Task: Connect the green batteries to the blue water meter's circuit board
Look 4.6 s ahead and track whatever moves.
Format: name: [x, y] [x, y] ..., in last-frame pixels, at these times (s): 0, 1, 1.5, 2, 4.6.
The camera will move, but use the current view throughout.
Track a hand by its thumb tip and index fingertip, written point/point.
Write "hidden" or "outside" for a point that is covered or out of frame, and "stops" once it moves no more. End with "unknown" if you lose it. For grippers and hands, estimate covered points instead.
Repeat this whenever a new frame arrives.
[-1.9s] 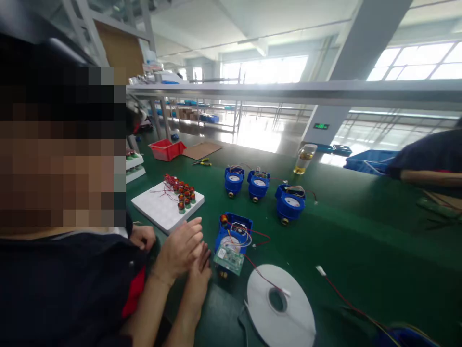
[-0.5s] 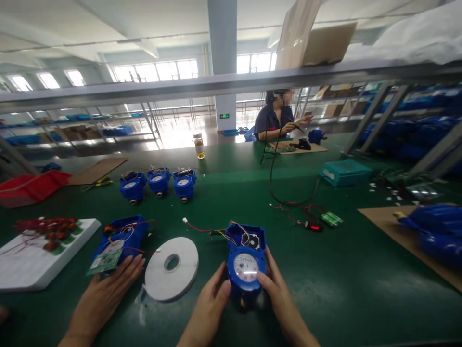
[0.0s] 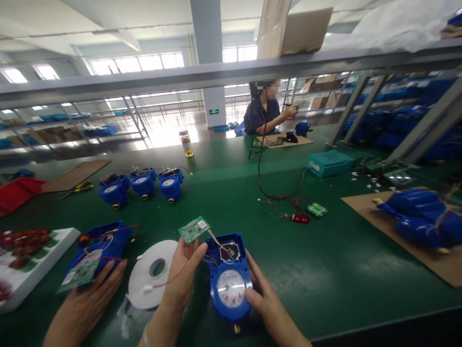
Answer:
green circuit board with LCD: [194, 229] [226, 239] [224, 238] stops
left hand: [193, 250]/[189, 233] [225, 261]/[203, 222] [216, 253]/[206, 229] [215, 253]/[210, 230] [219, 237]/[215, 228]
right hand: [249, 287]/[245, 252] [232, 239]/[233, 243] [228, 237]/[231, 242] [230, 238]/[233, 228] [294, 259]/[296, 243]

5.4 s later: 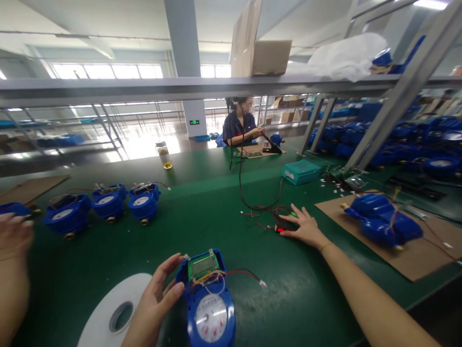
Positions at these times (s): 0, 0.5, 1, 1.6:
green battery pack with wires and red display: [295, 215] hidden hidden [241, 228]
left hand: [183, 275]/[178, 257] [161, 287]/[161, 262] [140, 295]/[144, 272] [176, 237]/[177, 230]

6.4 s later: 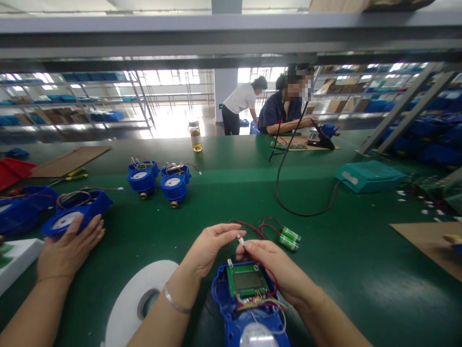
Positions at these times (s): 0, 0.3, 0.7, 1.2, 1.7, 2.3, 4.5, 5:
blue water meter: [251, 316] [251, 316] [251, 316] [251, 316] [251, 316] [251, 316] [269, 318] [273, 320]
right hand: [243, 242]/[237, 256] [245, 241]/[238, 254] [243, 242]/[240, 257] [242, 241]/[237, 255] [245, 240]/[238, 249] [242, 240]/[234, 253] [266, 276]/[258, 277] [267, 277]/[259, 277]

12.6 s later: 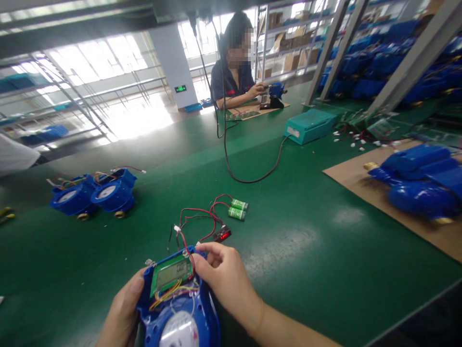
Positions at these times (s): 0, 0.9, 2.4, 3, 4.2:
blue water meter: [180, 307] [179, 307] [186, 317] stops
left hand: [147, 270]/[162, 266] [147, 269]/[159, 267] [126, 275]/[156, 264] [102, 280]/[120, 267] [119, 280]/[127, 269]
right hand: [189, 256]/[195, 253] [190, 257]/[195, 253] [254, 204]/[241, 208] [261, 207]/[255, 202] [263, 206]/[259, 202]

